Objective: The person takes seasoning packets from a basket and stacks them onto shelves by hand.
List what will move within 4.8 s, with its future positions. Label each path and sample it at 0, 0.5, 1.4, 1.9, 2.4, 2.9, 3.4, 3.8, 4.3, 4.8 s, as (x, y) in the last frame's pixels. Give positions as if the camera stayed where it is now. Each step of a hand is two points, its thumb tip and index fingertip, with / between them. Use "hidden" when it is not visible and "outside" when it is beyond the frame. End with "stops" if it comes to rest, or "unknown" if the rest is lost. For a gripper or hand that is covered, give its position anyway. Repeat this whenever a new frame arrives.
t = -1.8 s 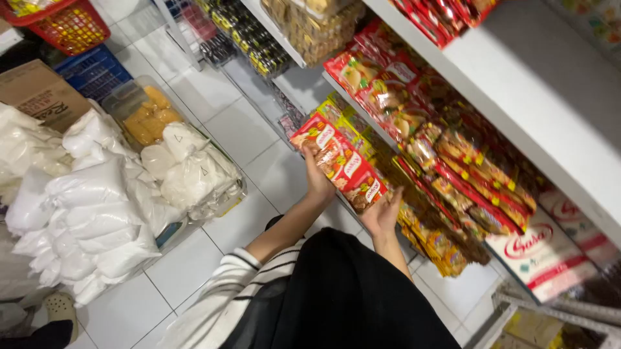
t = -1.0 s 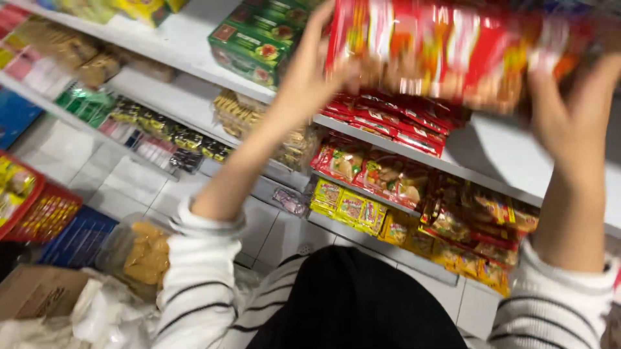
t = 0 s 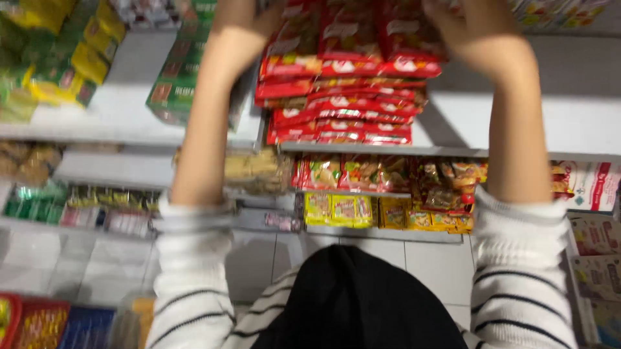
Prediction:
red Royco seasoning packet strip: (351, 34) (249, 120) stops
left hand: (267, 37)/(257, 10) (393, 303)/(403, 285) outside outside outside outside outside outside outside outside
right hand: (450, 42)/(451, 20) (466, 333)/(471, 320) outside outside outside outside outside outside outside outside

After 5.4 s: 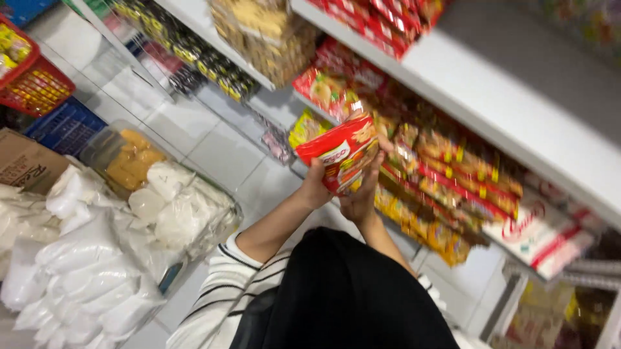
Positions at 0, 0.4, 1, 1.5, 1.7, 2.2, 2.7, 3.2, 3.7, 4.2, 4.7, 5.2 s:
red Royco seasoning packet strip: (344, 153) (294, 116) outside (363, 11) (364, 7) (353, 8) stops
left hand: (310, 160)/(358, 135) (201, 90)/(251, 42) outside outside outside (217, 132)/(232, 123) (319, 302)/(335, 303) outside outside outside outside outside
right hand: (342, 198)/(374, 171) (334, 130)/(343, 107) outside outside outside (299, 169)/(304, 164) (339, 337)/(350, 334) outside outside outside outside outside

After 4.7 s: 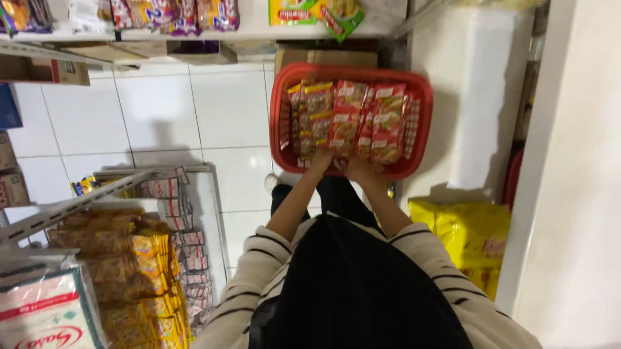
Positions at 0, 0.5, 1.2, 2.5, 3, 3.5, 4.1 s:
red Royco seasoning packet strip: (345, 116) (340, 119) (261, 214) outside outside outside outside
left hand: (337, 147)/(338, 146) (339, 148)/(340, 145) (245, 241)/(261, 200) outside outside outside outside
right hand: (340, 161)/(348, 150) (350, 136)/(346, 143) (288, 219)/(282, 195) outside outside outside outside

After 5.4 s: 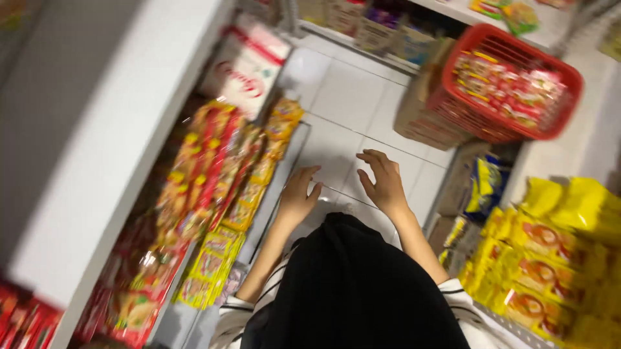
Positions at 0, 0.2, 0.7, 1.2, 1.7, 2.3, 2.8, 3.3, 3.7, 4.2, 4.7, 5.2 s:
red Royco chicken seasoning strip: (539, 99) (539, 99) (539, 99) (539, 99) (539, 99) (527, 85) (529, 81) (502, 49) (416, 87) (351, 172) (276, 162) (125, 190)
left hand: (320, 187)/(319, 169) (385, 168)/(387, 150) (486, 147)/(490, 137) (529, 85)/(530, 79) (528, 80)/(524, 78) (537, 79)/(522, 80) (540, 72)/(522, 71) (516, 20)/(531, 23) (426, 79)/(433, 67) (351, 179)/(354, 155) (267, 180)/(259, 156) (170, 202)/(150, 184)
right hand: (359, 174)/(359, 157) (421, 166)/(423, 149) (498, 172)/(504, 162) (570, 84)/(579, 74) (566, 71)/(577, 65) (543, 85)/(553, 90) (557, 60)/(545, 73) (544, 39)/(536, 22) (458, 55)/(461, 19) (390, 172)/(387, 173) (308, 163)/(295, 160) (135, 203)/(99, 179)

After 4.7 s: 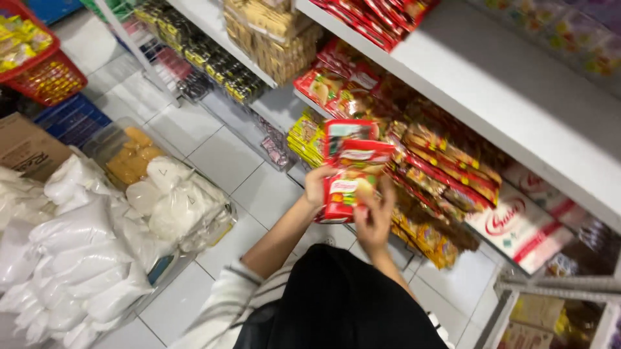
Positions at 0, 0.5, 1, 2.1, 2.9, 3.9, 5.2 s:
red Royco chicken seasoning strip: (351, 176) (312, 18) outside (241, 32) stops
left hand: (334, 167)/(357, 159) (314, 72)/(331, 54) outside (243, 103)/(257, 92) outside outside outside
right hand: (355, 208)/(358, 193) (316, 37)/(340, 6) unknown

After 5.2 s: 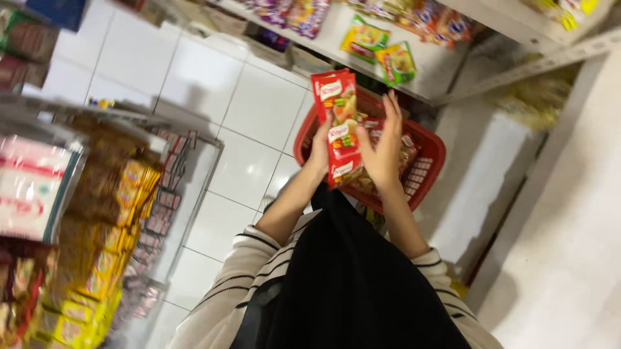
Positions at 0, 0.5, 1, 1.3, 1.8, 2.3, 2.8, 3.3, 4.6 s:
red Royco chicken seasoning strip: (339, 126) (103, 274) outside outside outside outside outside outside hidden
left hand: (329, 117)/(351, 113) (117, 244)/(139, 213) outside outside outside outside outside outside (299, 261)/(306, 248)
right hand: (358, 129)/(383, 101) (201, 283)/(174, 259) outside (26, 348)/(4, 331) outside outside outside outside (335, 250)/(338, 239)

